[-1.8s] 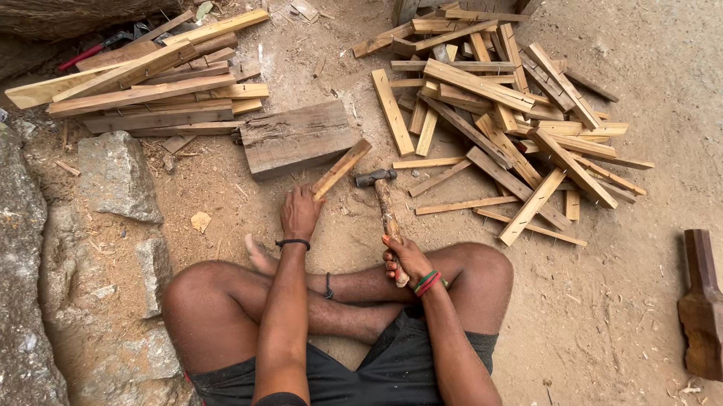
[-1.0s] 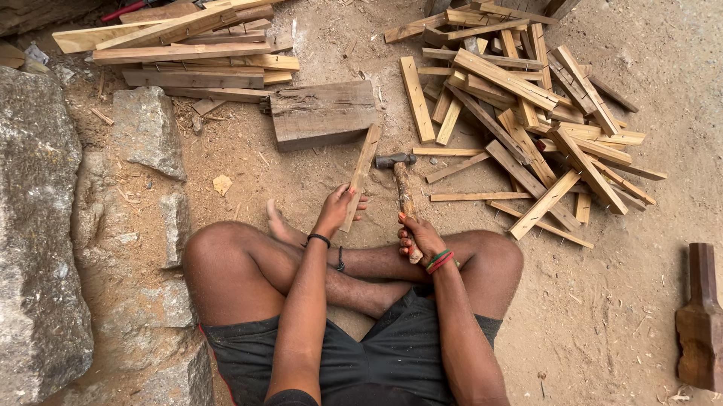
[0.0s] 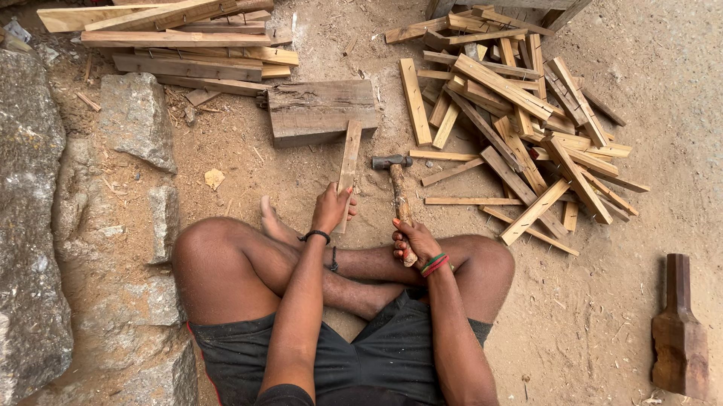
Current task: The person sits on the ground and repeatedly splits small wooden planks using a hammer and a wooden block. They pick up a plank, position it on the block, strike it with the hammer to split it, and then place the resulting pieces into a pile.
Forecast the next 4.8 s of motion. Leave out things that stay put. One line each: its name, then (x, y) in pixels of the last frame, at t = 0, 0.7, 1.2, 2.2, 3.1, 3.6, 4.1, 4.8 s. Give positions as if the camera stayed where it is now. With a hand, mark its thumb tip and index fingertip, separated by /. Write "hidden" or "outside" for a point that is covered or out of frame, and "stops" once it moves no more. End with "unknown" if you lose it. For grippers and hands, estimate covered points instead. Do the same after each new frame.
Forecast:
wooden-handled hammer: (401, 201) (402, 201) (399, 204) (393, 165) (405, 140) (397, 155) (394, 214) (397, 222)
short brown plank with nails: (348, 175) (345, 180) (347, 172) (345, 172) (345, 166) (343, 167) (346, 167) (310, 88)
left hand: (348, 189)/(348, 189) (346, 185)/(348, 196) (346, 179)/(346, 191) (346, 180)/(344, 194) (346, 180)/(346, 194) (344, 179)/(344, 194) (345, 177)/(343, 190) (283, 102)/(280, 96)
right hand: (395, 222)/(402, 224) (394, 226)/(402, 230) (389, 203)/(393, 208) (407, 192)/(417, 182) (408, 179)/(420, 169) (397, 187)/(411, 181) (389, 218)/(394, 224) (386, 221)/(393, 225)

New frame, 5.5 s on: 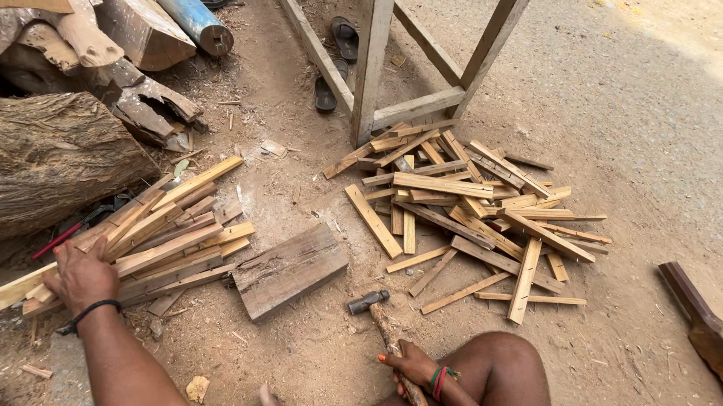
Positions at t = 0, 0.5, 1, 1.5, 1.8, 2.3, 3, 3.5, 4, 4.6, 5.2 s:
wooden-handled hammer: (389, 336) (390, 340) (390, 352) (397, 368) (390, 373) (390, 373) (390, 373) (390, 373) (390, 373) (382, 384) (385, 380)
short brown plank with nails: (99, 245) (59, 271) stops
long pale plank with nails: (525, 280) (525, 280) (525, 280) (525, 280) (525, 280) (526, 270) (551, 250) (379, 308) (339, 355) (317, 340) (317, 344)
left hand: (107, 270)/(104, 241) (80, 258)/(80, 244) (249, 301)/(239, 279) (285, 344)/(268, 308) (269, 322)/(261, 310) (267, 334)/(258, 316) (275, 332)/(264, 330) (363, 391)/(347, 355) (348, 380)/(348, 373) (320, 364)/(327, 365) (317, 365)/(333, 373)
right hand: (380, 356)/(393, 358) (382, 358)/(394, 358) (385, 360)/(395, 351) (410, 385)/(420, 359) (557, 347)/(553, 344) (531, 301)/(551, 303) (584, 275)/(575, 286) outside/(421, 389) outside (364, 366)/(373, 361) (373, 372)/(375, 373)

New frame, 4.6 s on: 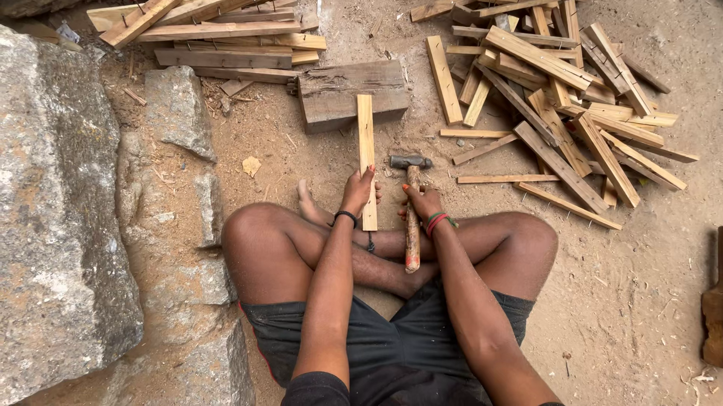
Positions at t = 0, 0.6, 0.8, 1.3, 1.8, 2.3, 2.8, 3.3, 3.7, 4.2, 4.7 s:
wooden-handled hammer: (412, 211) (419, 203) (419, 203) (437, 132) (408, 133) (399, 136) (396, 141) (404, 124) (403, 121) (413, 187) (424, 183)
long pale plank with nails: (367, 162) (365, 164) (368, 160) (371, 155) (369, 152) (370, 152) (369, 155) (366, 150) (366, 153) (362, 147) (355, 139)
left hand: (372, 167)/(375, 174) (370, 166)/(378, 182) (371, 161)/(379, 177) (373, 156)/(379, 173) (375, 154)/(379, 171) (374, 153)/(380, 169) (372, 150)/(378, 165) (370, 153)/(376, 168) (371, 152)/(375, 168) (374, 154)/(372, 167) (377, 158)/(388, 145)
right hand: (405, 187)/(412, 191) (414, 188)/(413, 194) (405, 199)/(410, 191) (428, 150)/(443, 119) (410, 154)/(416, 136) (411, 156)/(415, 142) (407, 153)/(415, 133) (409, 149)/(417, 130) (408, 149)/(418, 125) (409, 185)/(413, 184) (400, 191)/(403, 172)

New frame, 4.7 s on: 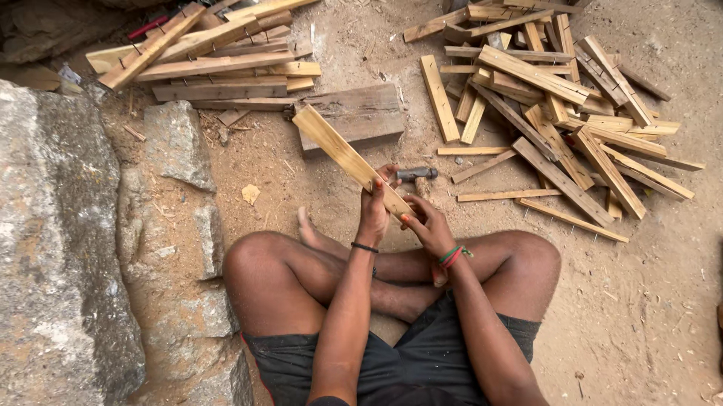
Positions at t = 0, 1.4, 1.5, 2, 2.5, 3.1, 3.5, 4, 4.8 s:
wooden-handled hammer: (426, 209) (426, 209) (426, 209) (426, 209) (426, 209) (423, 210) (415, 212) (472, 151) (414, 164)
long pale plank with nails: (355, 165) (426, 188) (423, 195) (402, 186) (385, 181) (382, 169) (388, 158) (390, 147) (389, 141)
left hand: (378, 186)/(389, 171) (382, 241)/(353, 209) (386, 227)/(372, 199) (400, 227)/(393, 213) (380, 210)/(381, 209) (377, 201)/(378, 210) (382, 189)/(383, 194) (384, 177)/(385, 182) (384, 177)/(385, 181)
right hand: (402, 216)/(404, 196) (468, 112)/(464, 117) (464, 111)/(459, 118) (410, 104)/(408, 105) (432, 174)/(428, 182) (426, 197)/(418, 207) (409, 226)/(415, 224) (455, 199)/(470, 187) (412, 202)/(428, 186)

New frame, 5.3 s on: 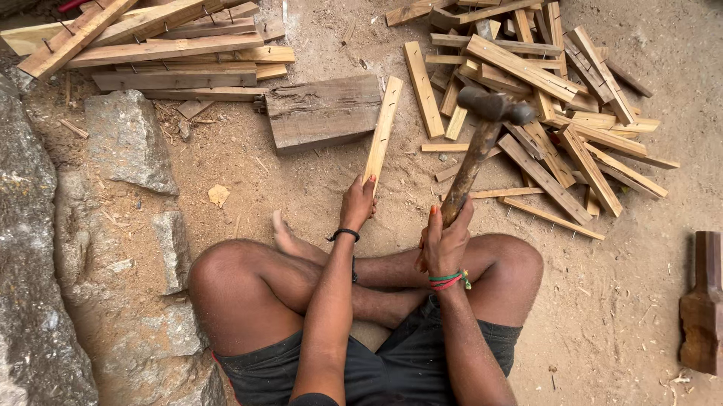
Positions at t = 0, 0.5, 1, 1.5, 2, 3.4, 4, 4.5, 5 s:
wooden-handled hammer: (465, 176) (438, 184) (406, 183) (439, 181) (446, 174) (405, 179) (397, 181) (461, 215) (456, 210)
long pale plank with nails: (381, 142) (374, 141) (375, 137) (376, 140) (371, 136) (372, 145) (369, 142) (366, 167) (368, 185)
left hand: (373, 178)/(374, 182) (368, 176)/(370, 180) (370, 177)/(370, 178) (369, 178)/(369, 179) (366, 176)/(366, 177) (366, 181)/(366, 185) (365, 179)/(366, 180) (363, 200)/(363, 204) (366, 218)/(368, 226)
right hand: (435, 207)/(461, 191) (420, 217)/(439, 200) (400, 213)/(417, 195) (411, 212)/(431, 196) (419, 212)/(442, 195) (403, 213)/(417, 193) (396, 212)/(412, 191) (437, 227)/(446, 220) (432, 230)/(449, 210)

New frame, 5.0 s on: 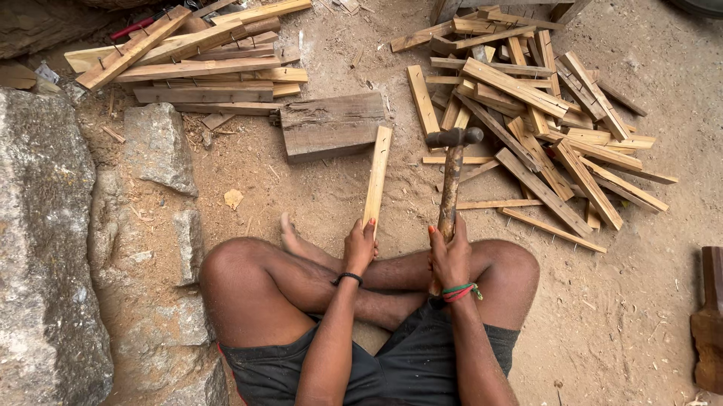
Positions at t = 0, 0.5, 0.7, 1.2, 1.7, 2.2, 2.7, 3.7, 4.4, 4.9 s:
wooden-handled hammer: (450, 200) (401, 194) (407, 181) (403, 190) (408, 192) (415, 188) (444, 169) (409, 184) (414, 186) (421, 209)
long pale plank with nails: (375, 189) (375, 192) (376, 194) (378, 190) (378, 184) (379, 187) (378, 195) (378, 199) (373, 193) (361, 120)
left hand: (372, 220)/(374, 229) (373, 222)/(375, 229) (373, 220)/(375, 228) (376, 222)/(378, 227) (376, 218)/(377, 224) (377, 223)/(378, 230) (377, 226)/(378, 236) (377, 230)/(379, 238) (373, 226)/(373, 236) (347, 176)/(342, 178)
right hand: (432, 227)/(448, 210) (396, 221)/(413, 203) (402, 211)/(418, 191) (396, 216)/(411, 199) (402, 222)/(422, 206) (405, 221)/(423, 205) (427, 206)/(447, 187) (413, 212)/(425, 196) (411, 213)/(424, 203) (406, 221)/(415, 225)

